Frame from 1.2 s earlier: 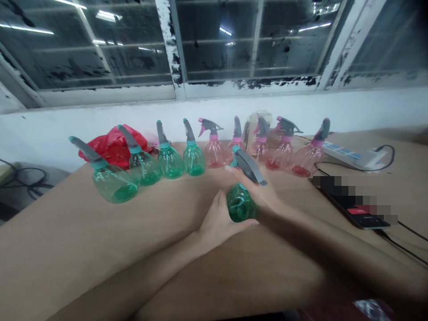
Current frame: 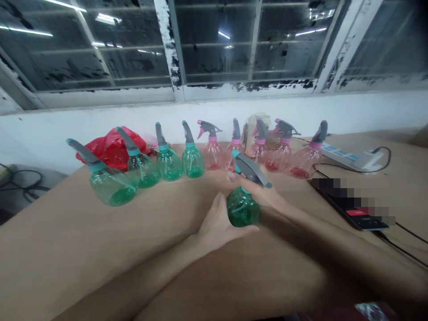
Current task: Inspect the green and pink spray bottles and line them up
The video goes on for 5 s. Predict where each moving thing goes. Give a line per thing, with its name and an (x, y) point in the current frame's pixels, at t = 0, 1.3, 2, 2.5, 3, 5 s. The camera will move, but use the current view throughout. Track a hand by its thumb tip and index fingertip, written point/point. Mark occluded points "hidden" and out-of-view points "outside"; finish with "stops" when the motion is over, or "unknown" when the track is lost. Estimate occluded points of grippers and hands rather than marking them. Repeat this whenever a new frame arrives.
green spray bottle: (243, 198) (241, 200) (242, 201) (179, 232) (57, 225) (59, 205)
green spray bottle: (108, 181) (108, 181) (108, 181) (108, 181) (108, 181) (240, 208)
left hand: (257, 230)/(242, 191) (257, 229)/(243, 185) (256, 232)/(240, 188) (199, 256)/(181, 214) (78, 230)/(50, 212) (252, 243)/(244, 199)
right hand: (230, 178)/(235, 180) (226, 193)/(220, 175) (225, 188)/(222, 179) (173, 244)/(171, 187) (99, 197)/(109, 175) (222, 193)/(223, 173)

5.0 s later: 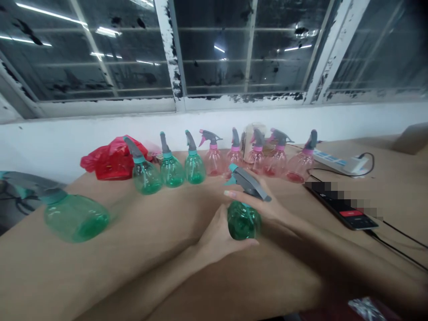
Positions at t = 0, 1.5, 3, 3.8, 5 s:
green spray bottle: (243, 211) (236, 204) stops
left hand: (257, 244)/(247, 202) (249, 232)/(234, 195) (251, 233)/(237, 197) (251, 232)/(237, 194) (252, 236)/(237, 196)
right hand: (229, 196)/(228, 178) (224, 182)/(222, 179) (225, 184)/(223, 177) stops

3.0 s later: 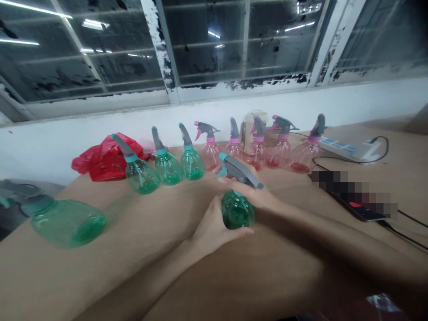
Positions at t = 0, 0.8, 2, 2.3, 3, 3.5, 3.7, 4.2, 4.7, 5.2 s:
green spray bottle: (237, 201) (237, 200) (239, 202) (239, 202) (239, 203) (239, 203) (239, 203) (240, 203) (222, 196) (149, 209)
left hand: (253, 232)/(237, 193) (253, 231)/(237, 190) (254, 235)/(237, 192) (253, 235)/(237, 194) (254, 234)/(236, 190) (254, 235)/(237, 192) (253, 235)/(236, 193) (254, 237)/(236, 193) (236, 226)/(223, 188) (135, 248)/(135, 239)
right hand: (222, 181)/(219, 173) (221, 182)/(221, 177) (224, 183)/(224, 175) (221, 180)/(223, 180) (223, 182)/(222, 175) (224, 183)/(221, 175) (224, 180)/(221, 176) (223, 180)/(223, 178) (221, 208)/(219, 181) (141, 221)/(157, 186)

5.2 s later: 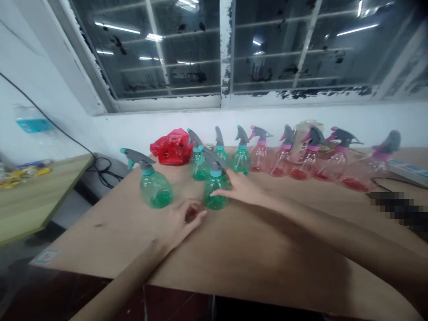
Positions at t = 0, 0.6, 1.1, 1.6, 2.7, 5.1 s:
green spray bottle: (216, 186) (180, 177) (176, 173) (177, 169) stops
green spray bottle: (199, 161) (199, 161) (199, 161) (200, 164) (294, 208) (304, 244)
left hand: (204, 213)/(200, 207) (201, 217)/(199, 219) stops
right hand: (213, 193)/(219, 170) (172, 181)/(183, 165) (171, 177)/(186, 161) (188, 153)/(198, 154) (304, 208)/(310, 203) (286, 239)/(265, 198)

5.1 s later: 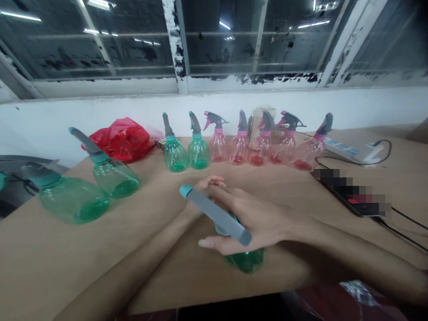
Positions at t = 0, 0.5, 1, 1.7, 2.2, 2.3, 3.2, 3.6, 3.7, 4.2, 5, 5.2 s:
green spray bottle: (239, 243) (231, 232) (242, 187) (239, 187) (240, 188) stops
right hand: (210, 248)/(197, 200) (202, 239)/(200, 208) (235, 170)/(232, 164) (225, 173)/(224, 164) (226, 171)/(224, 166) (226, 172)/(223, 162) (225, 173)/(221, 166) (229, 169)/(230, 173) (227, 170)/(228, 172) (230, 171)/(224, 164) (231, 171)/(226, 165) (229, 169)/(228, 169)

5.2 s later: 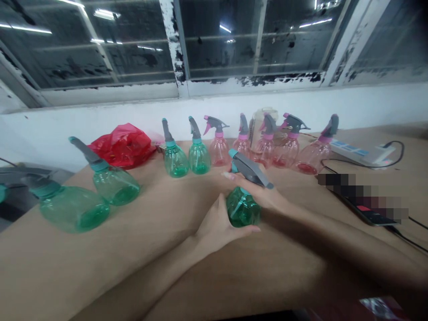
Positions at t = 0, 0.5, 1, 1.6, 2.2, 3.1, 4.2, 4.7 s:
green spray bottle: (243, 199) (244, 200) (243, 199) (243, 199) (244, 199) (243, 199) (222, 199) (154, 193)
left hand: (258, 229)/(235, 191) (257, 230)/(236, 192) (258, 230)/(236, 189) (258, 230)/(237, 188) (258, 231)/(237, 186) (258, 231)/(238, 188) (233, 227)/(219, 191) (157, 217)/(143, 193)
right hand: (229, 178)/(228, 177) (230, 179)/(227, 171) (231, 181)/(228, 165) (227, 182)/(225, 173) (228, 180)/(228, 175) (228, 184)/(225, 170) (216, 204)/(221, 176) (146, 204)/(164, 178)

